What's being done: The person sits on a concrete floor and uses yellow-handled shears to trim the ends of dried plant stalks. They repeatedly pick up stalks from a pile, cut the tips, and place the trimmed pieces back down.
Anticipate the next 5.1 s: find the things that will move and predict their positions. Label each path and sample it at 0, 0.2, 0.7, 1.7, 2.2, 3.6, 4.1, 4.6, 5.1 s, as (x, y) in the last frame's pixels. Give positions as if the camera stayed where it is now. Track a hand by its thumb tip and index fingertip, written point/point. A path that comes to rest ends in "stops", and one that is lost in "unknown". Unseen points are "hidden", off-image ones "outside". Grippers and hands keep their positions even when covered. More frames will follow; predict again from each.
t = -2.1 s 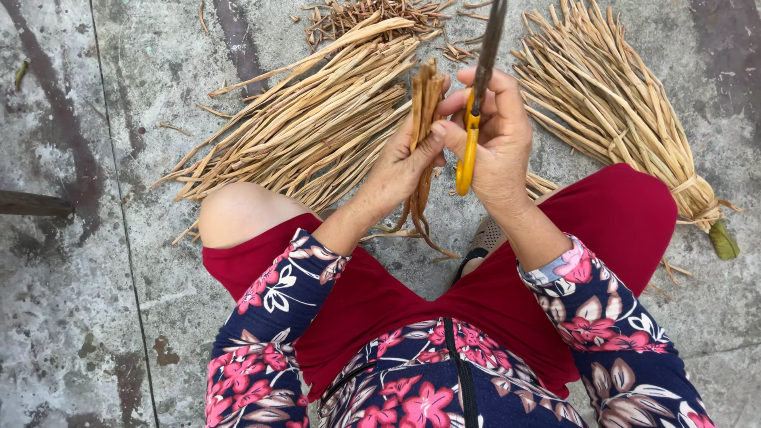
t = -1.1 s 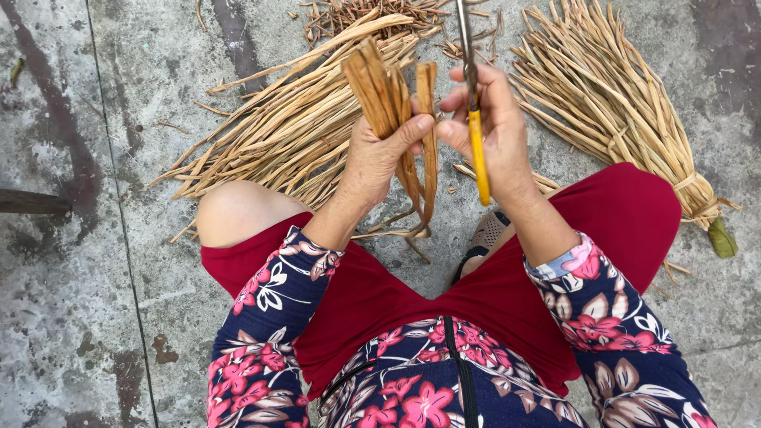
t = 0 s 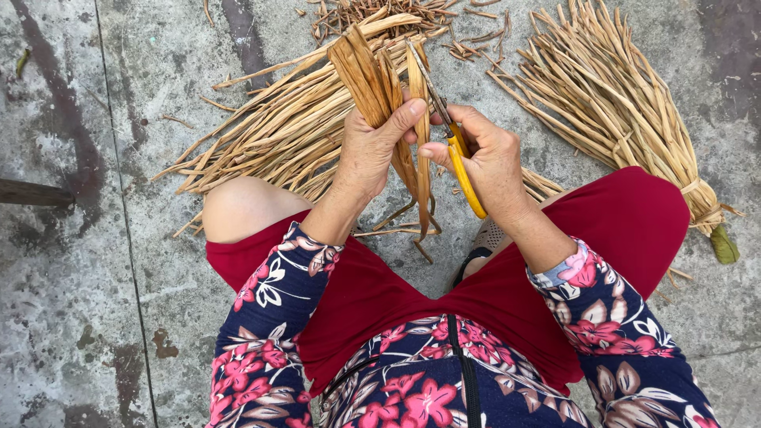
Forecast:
yellow-handled shears: (453, 131) (465, 120) (485, 113) (495, 97) (508, 85) (453, 130) (443, 135) (459, 121) (470, 114)
bunch of dried stalks: (397, 133) (405, 135) (417, 138) (436, 152) (423, 144) (392, 129) (390, 132) (398, 134) (424, 124)
left hand: (420, 109)/(421, 103) (429, 121)/(428, 113) (431, 114)/(434, 93) (457, 149)/(462, 114) (446, 137)/(446, 109) (409, 100)/(404, 92) (408, 103)/(403, 100) (408, 105)/(411, 100) (445, 132)/(425, 84)
right hand: (422, 149)/(440, 114) (432, 136)/(447, 101) (447, 126)/(467, 88) (456, 109)/(487, 68) (469, 112)/(489, 59) (415, 155)/(445, 92) (405, 162)/(438, 107) (427, 133)/(443, 106) (431, 128)/(459, 88)

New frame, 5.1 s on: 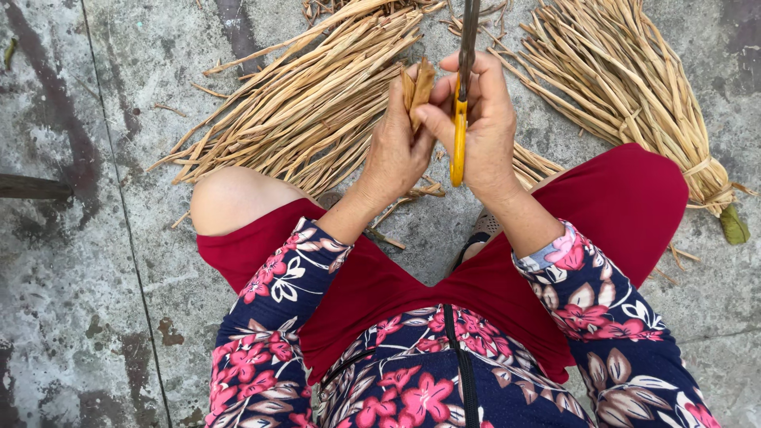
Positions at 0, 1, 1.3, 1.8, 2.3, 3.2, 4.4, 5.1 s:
yellow-handled shears: (461, 95) (479, 98) (459, 108) (432, 123) (433, 124) (475, 87) hidden (506, 139)
bunch of dried stalks: (414, 107) (394, 122) (382, 118) (378, 120) (375, 123) (377, 117) (682, 141) hidden
left hand: (437, 115)/(415, 63) (421, 104)/(420, 85) (397, 88)/(397, 75) (386, 84)/(389, 79) (382, 81)/(383, 79) (395, 83)/(400, 86) (409, 150)/(400, 109) (381, 128)/(372, 117)
right hand: (421, 111)/(449, 66) (437, 103)/(464, 64) (413, 130)/(447, 68) (391, 153)/(426, 91) (397, 145)/(422, 99) (432, 111)/(457, 51) (714, 148)/(739, 137) (501, 136)/(502, 115)

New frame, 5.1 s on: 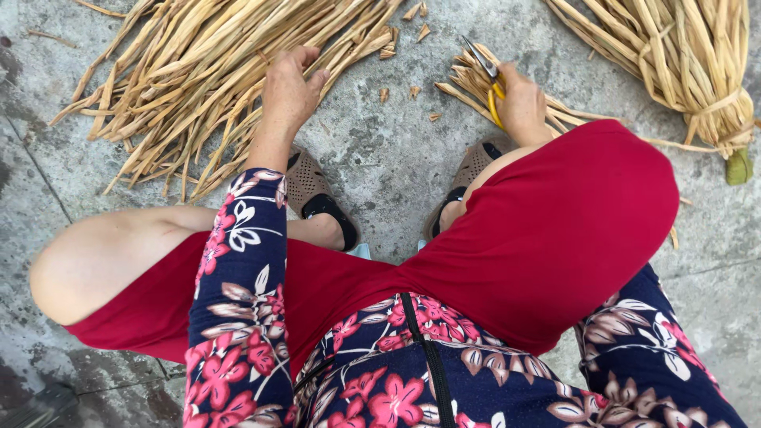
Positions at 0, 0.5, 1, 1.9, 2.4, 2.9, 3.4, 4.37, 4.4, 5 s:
yellow-handled shears: (495, 83) (555, 91) (587, 121) (642, 21) (505, 23) outside (561, 43) (501, 32) (499, 30) (525, 13)
bunch of dried stalks: hidden hidden (330, 3) outside (419, 74) (366, 64) (284, 60) (265, 72) (266, 73) (370, 105)
left hand: (329, 70)/(316, 51) (339, 65)/(324, 29) (329, 29)/(324, 31) outside (408, 121)/(426, 61) (413, 110)/(401, 60) (315, 36)/(345, 28) (303, 64)/(325, 29) (303, 66)/(327, 27) (405, 141)/(433, 114)
right hand: (489, 79)/(492, 49) (530, 95)/(552, 68) (562, 124)/(583, 101) (626, 25)/outside (418, 40)/outside (436, 53)/outside (475, 82)/outside (437, 67)/(456, 18) (435, 69)/(459, 11) (439, 37)/outside

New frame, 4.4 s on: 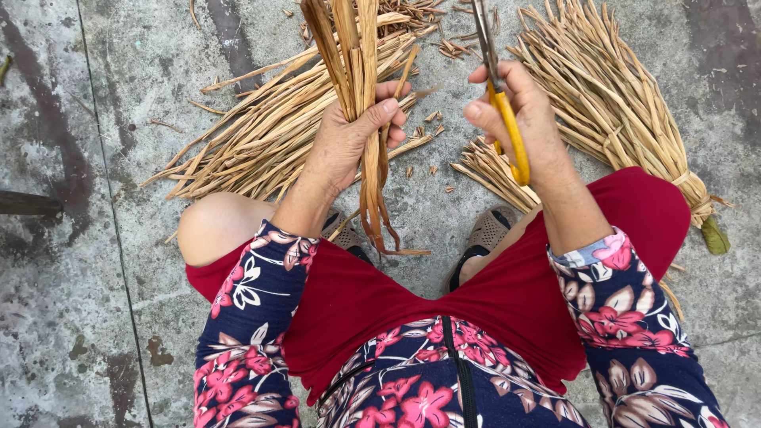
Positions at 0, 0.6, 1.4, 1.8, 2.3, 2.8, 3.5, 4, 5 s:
yellow-handled shears: (497, 88) (510, 74) (495, 87) (466, 123) (441, 135) (434, 133) (443, 129) (457, 115) (460, 116)
bunch of dried stalks: (366, 109) (423, 132) (412, 125) (375, 114) (381, 116) (378, 115) (382, 118) (392, 125) (416, 126)
left hand: (390, 104)/(402, 88) (445, 150)/(460, 141) (445, 132)/(436, 109) (393, 93)/(398, 80) (404, 104)/(405, 90) (400, 99)/(399, 94) (406, 111)/(406, 106) (416, 115)/(423, 102) (439, 138)/(437, 90)
right hand: (463, 109)/(474, 81) (467, 86)/(494, 46) (447, 103)/(481, 64) (424, 148)/(448, 87) (403, 162)/(439, 95) (396, 158)/(431, 105) (406, 145)/(428, 114) (423, 134)/(443, 96) (422, 128)/(447, 87)

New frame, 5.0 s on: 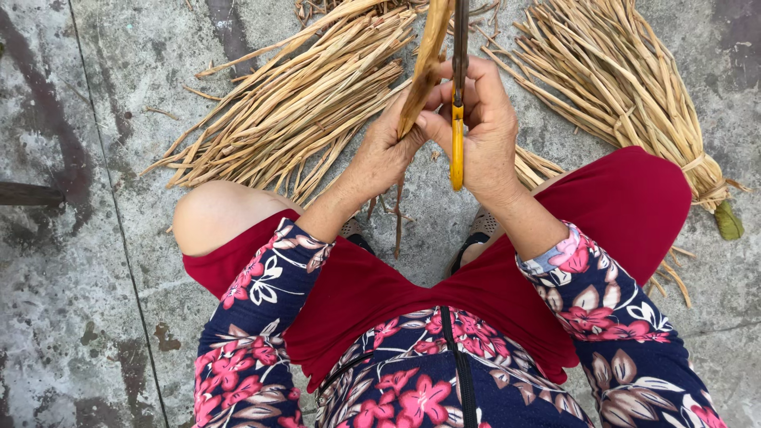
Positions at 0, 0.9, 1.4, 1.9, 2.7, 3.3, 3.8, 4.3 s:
yellow-handled shears: (458, 102) (454, 106) (422, 125) (428, 124) (496, 75) (520, 65) (536, 56) (488, 81)
bunch of dried stalks: (411, 113) (377, 115) (369, 114) (374, 119) (406, 126) (423, 139) (399, 126) (410, 133)
left hand: (436, 126)/(434, 73) (398, 99)/(392, 89) (392, 98)/(387, 87) (397, 105)/(393, 95) (426, 122)/(441, 102) (449, 155)/(458, 147) (416, 117)/(428, 112) (435, 137)/(446, 145)
right hand: (417, 116)/(443, 70) (407, 136)/(447, 63) (384, 155)/(422, 90) (397, 143)/(416, 102) (450, 88)/(481, 44) (480, 84)/(497, 41) (494, 87)/(506, 24) (449, 101)/(473, 43)

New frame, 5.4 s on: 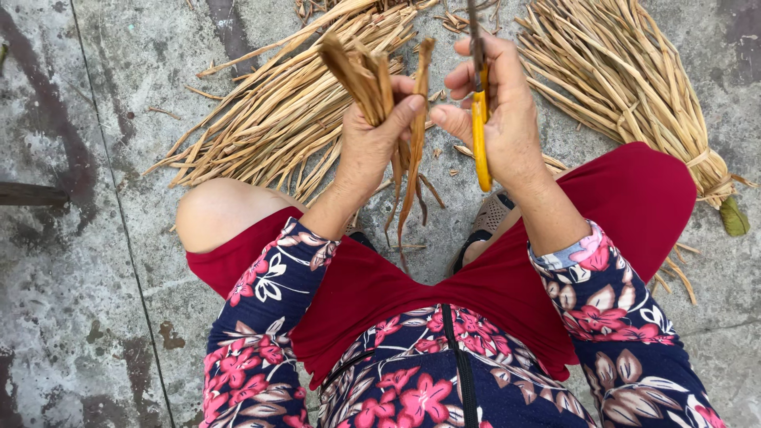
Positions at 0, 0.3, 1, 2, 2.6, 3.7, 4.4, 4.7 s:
yellow-handled shears: (479, 93) (438, 118) (453, 99) (499, 60) (462, 80) (427, 124) (512, 112) (595, 133)
bunch of dried stalks: (392, 119) (373, 112) (377, 113) (411, 139) (397, 132) (373, 121) (344, 117) (389, 129)
left hand: (416, 101)/(415, 90) (394, 91)/(390, 80) (402, 96)/(402, 88) (411, 105)/(430, 116) (420, 119)/(414, 103) (390, 95)/(384, 89) (330, 69)/(344, 82) (414, 84)/(412, 100)
right hand: (425, 111)/(464, 52) (398, 144)/(435, 79) (420, 109)/(437, 89) (461, 88)/(470, 34) (427, 107)/(438, 64) (392, 150)/(423, 99) (499, 84)/(492, 93) (610, 105)/(589, 114)

